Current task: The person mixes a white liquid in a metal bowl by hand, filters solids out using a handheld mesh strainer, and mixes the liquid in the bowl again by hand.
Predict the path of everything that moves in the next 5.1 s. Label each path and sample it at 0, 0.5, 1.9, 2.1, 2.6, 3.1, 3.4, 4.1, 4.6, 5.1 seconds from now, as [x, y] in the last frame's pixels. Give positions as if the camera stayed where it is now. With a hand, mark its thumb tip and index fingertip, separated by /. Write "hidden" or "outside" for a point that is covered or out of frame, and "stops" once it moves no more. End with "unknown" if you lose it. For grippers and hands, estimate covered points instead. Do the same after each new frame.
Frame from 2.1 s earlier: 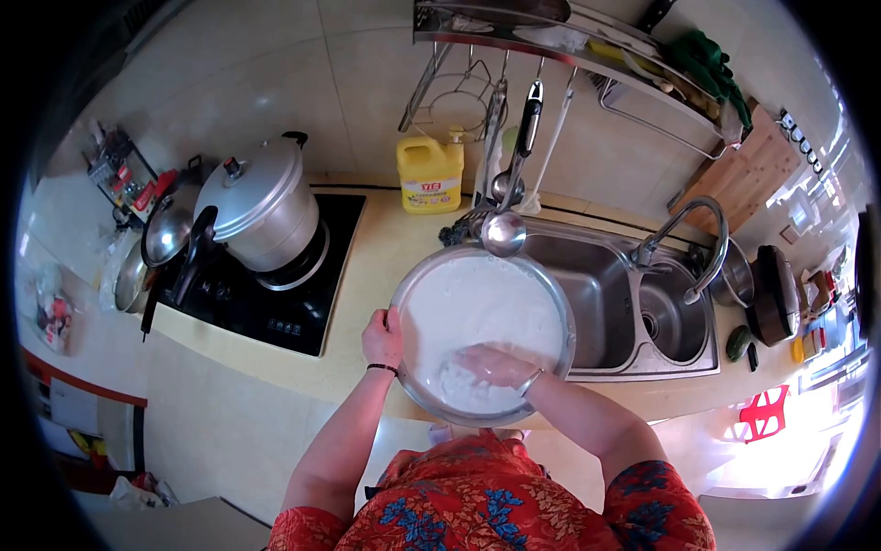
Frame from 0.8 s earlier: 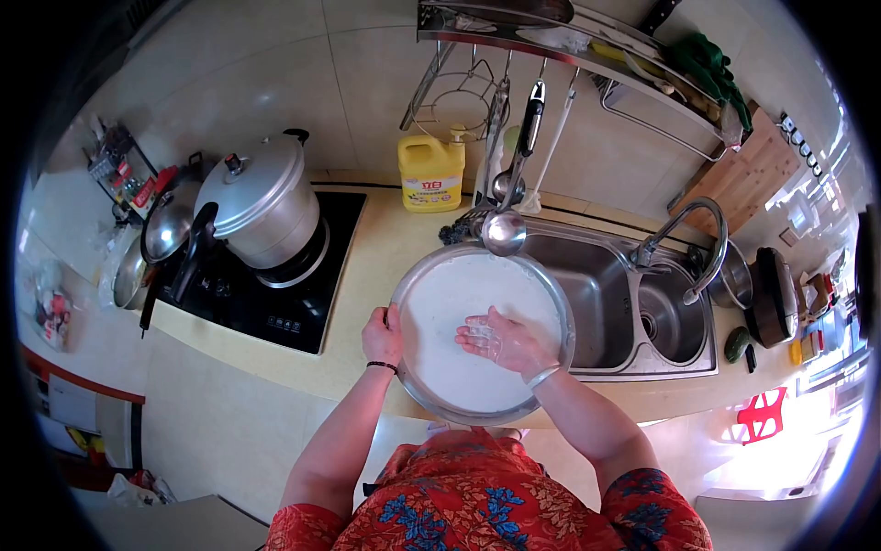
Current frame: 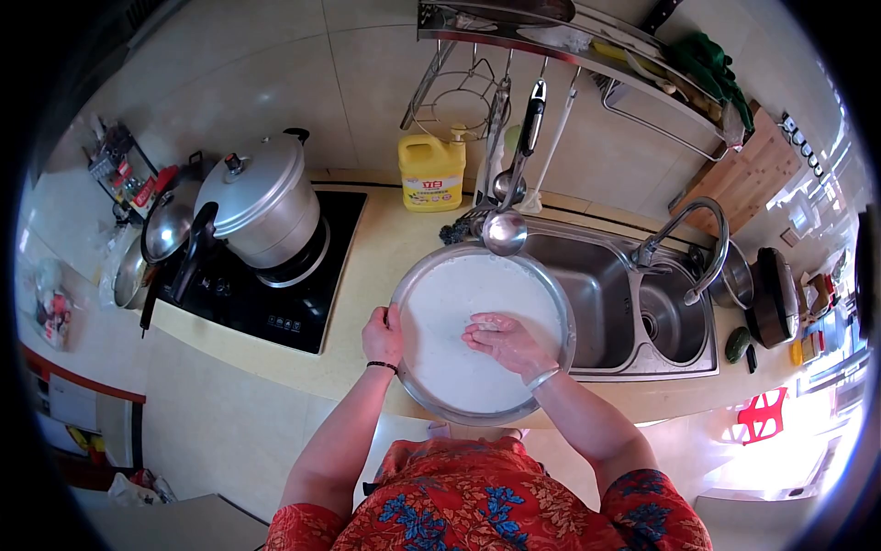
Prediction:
right hand: [481, 329]/[473, 320] [485, 329]/[476, 314] [473, 327]/[474, 329] [484, 322]/[485, 324] [521, 341]/[522, 341] [502, 386]/[503, 386] [469, 400]/[472, 399] [474, 313]/[456, 326] [481, 313]/[466, 320] [500, 295]/[507, 285]

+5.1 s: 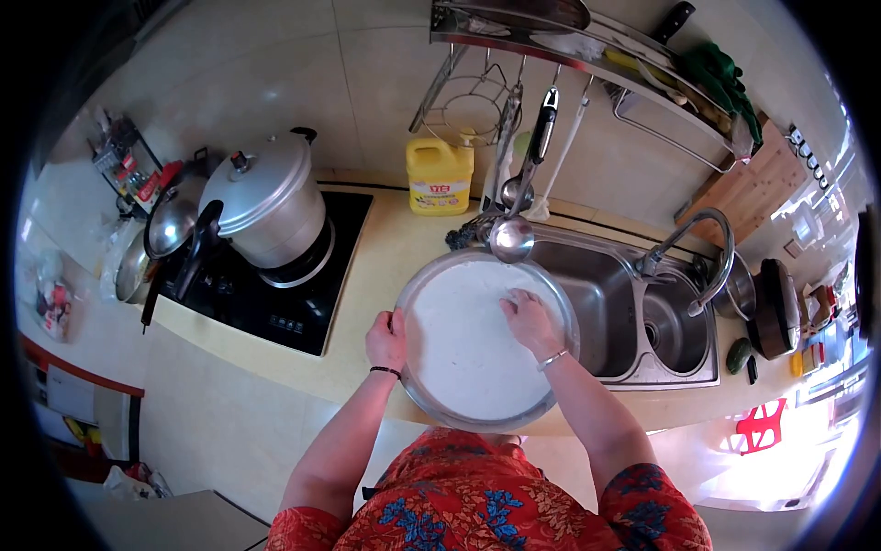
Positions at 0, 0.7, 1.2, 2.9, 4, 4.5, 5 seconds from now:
right hand: [505, 302]/[513, 292] [458, 323]/[459, 323] [430, 328]/[432, 323] [485, 317]/[471, 320] [481, 330]/[468, 324] [492, 315]/[478, 330] [496, 314]/[474, 326]

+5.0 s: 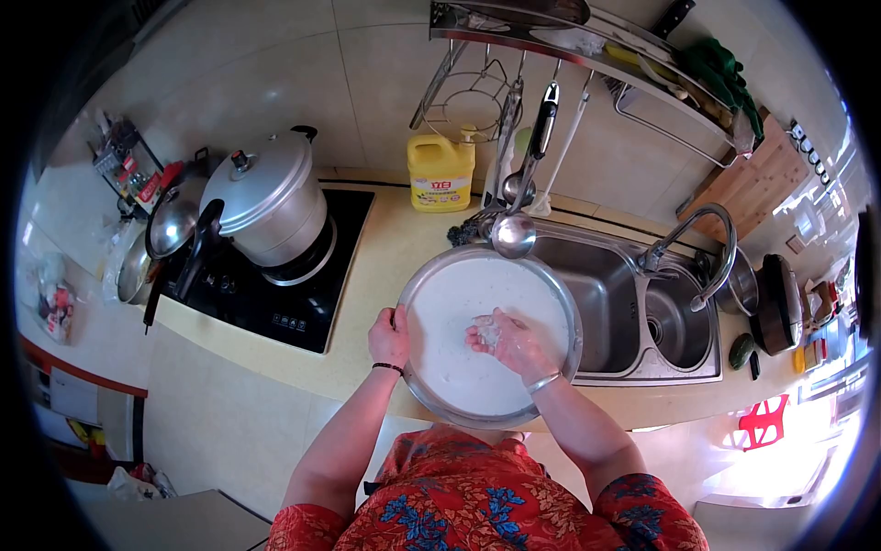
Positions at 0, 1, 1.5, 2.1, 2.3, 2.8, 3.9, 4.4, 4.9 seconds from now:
left hand: [401, 307]/[399, 320] [401, 307]/[399, 320] [400, 307]/[399, 316] [402, 307]/[400, 317] [401, 307]/[399, 317] [401, 307]/[399, 317] [401, 307]/[399, 318] [423, 315]/[419, 314] [490, 345]/[492, 337]
right hand: [499, 310]/[476, 322] [472, 323]/[471, 323] [447, 373]/[451, 376] [465, 398]/[465, 392] [457, 377]/[463, 379] [501, 308]/[485, 326] [518, 294]/[506, 315] [519, 288]/[501, 301] [515, 296]/[490, 308]

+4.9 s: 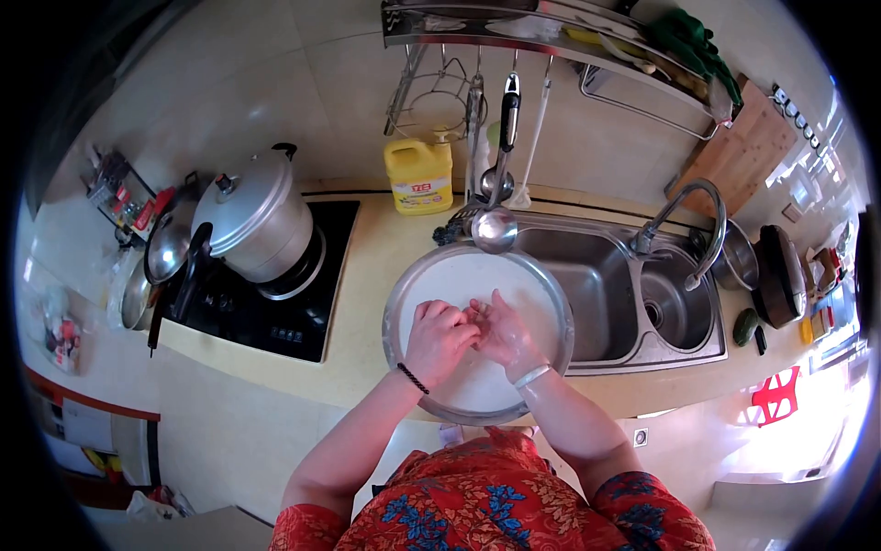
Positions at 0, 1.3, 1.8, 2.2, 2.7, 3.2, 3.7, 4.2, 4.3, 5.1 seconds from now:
left hand: [473, 342]/[475, 333] [412, 329]/[412, 320] [415, 332]/[415, 326] [415, 333]/[416, 328] [414, 331]/[413, 326] [414, 332]/[414, 327] [412, 333]/[412, 327] [394, 332]/[388, 313] [391, 334]/[386, 313] [394, 333]/[394, 319]
right hand: [498, 291]/[473, 305] [501, 297]/[488, 311] [501, 296]/[491, 303] [497, 318]/[494, 311] [480, 331]/[478, 330] [510, 336]/[510, 337] [501, 382]/[504, 385] [445, 370]/[447, 371] [448, 344]/[445, 351] [491, 298]/[465, 316]

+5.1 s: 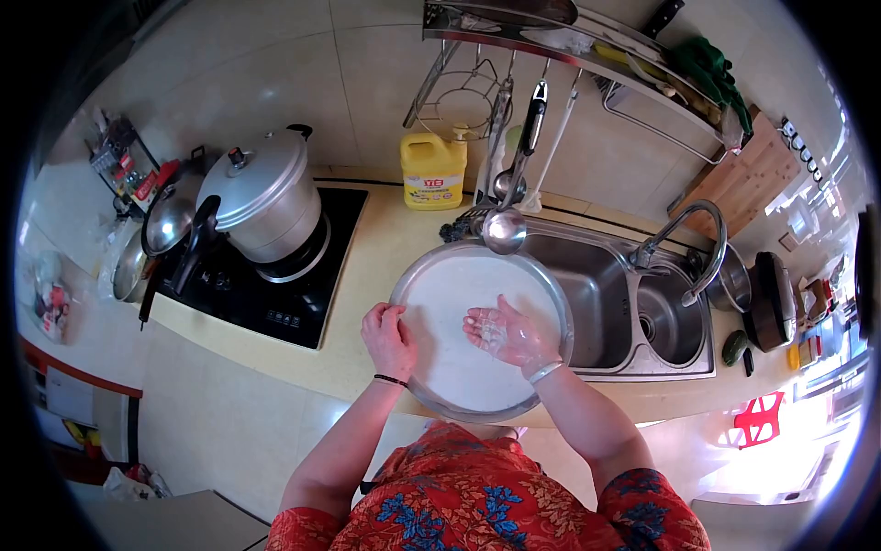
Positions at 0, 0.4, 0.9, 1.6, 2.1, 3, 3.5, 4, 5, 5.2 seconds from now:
right hand: [500, 296]/[472, 312] [481, 323]/[474, 319] [488, 322]/[477, 314] [486, 315]/[485, 311] [455, 339]/[454, 340] [444, 382]/[445, 382] [428, 352]/[418, 352] [439, 330]/[435, 340] [475, 333]/[465, 338] [484, 337]/[488, 350]

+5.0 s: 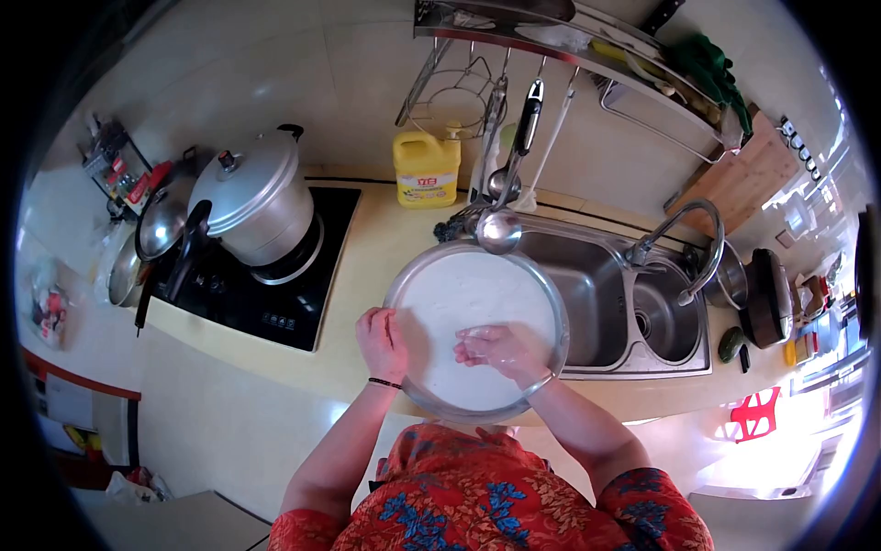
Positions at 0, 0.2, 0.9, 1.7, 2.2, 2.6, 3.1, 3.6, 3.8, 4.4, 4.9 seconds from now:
left hand: [393, 320]/[393, 314] [386, 321]/[383, 311] [380, 344]/[381, 346] [381, 343]/[385, 350] stops
right hand: [470, 336]/[460, 340] [479, 340]/[483, 352] [500, 330]/[499, 330] [501, 383]/[504, 383] [488, 351]/[483, 363] [492, 340]/[476, 342] [486, 338]/[490, 346] [487, 326]/[489, 326] [480, 327]/[478, 323] [444, 350]/[442, 349] [427, 367]/[424, 363]

